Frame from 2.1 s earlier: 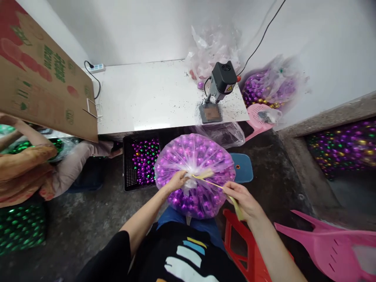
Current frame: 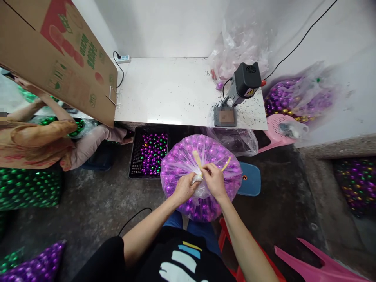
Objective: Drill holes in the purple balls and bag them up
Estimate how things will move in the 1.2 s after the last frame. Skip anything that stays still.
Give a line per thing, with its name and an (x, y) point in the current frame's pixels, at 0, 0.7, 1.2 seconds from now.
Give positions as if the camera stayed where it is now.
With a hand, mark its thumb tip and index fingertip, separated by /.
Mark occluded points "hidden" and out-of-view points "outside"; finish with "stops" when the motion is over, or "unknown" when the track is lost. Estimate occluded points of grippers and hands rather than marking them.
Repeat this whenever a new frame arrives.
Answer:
right hand: (201, 166)/(203, 170) (201, 175)/(203, 177) (199, 167)/(200, 168)

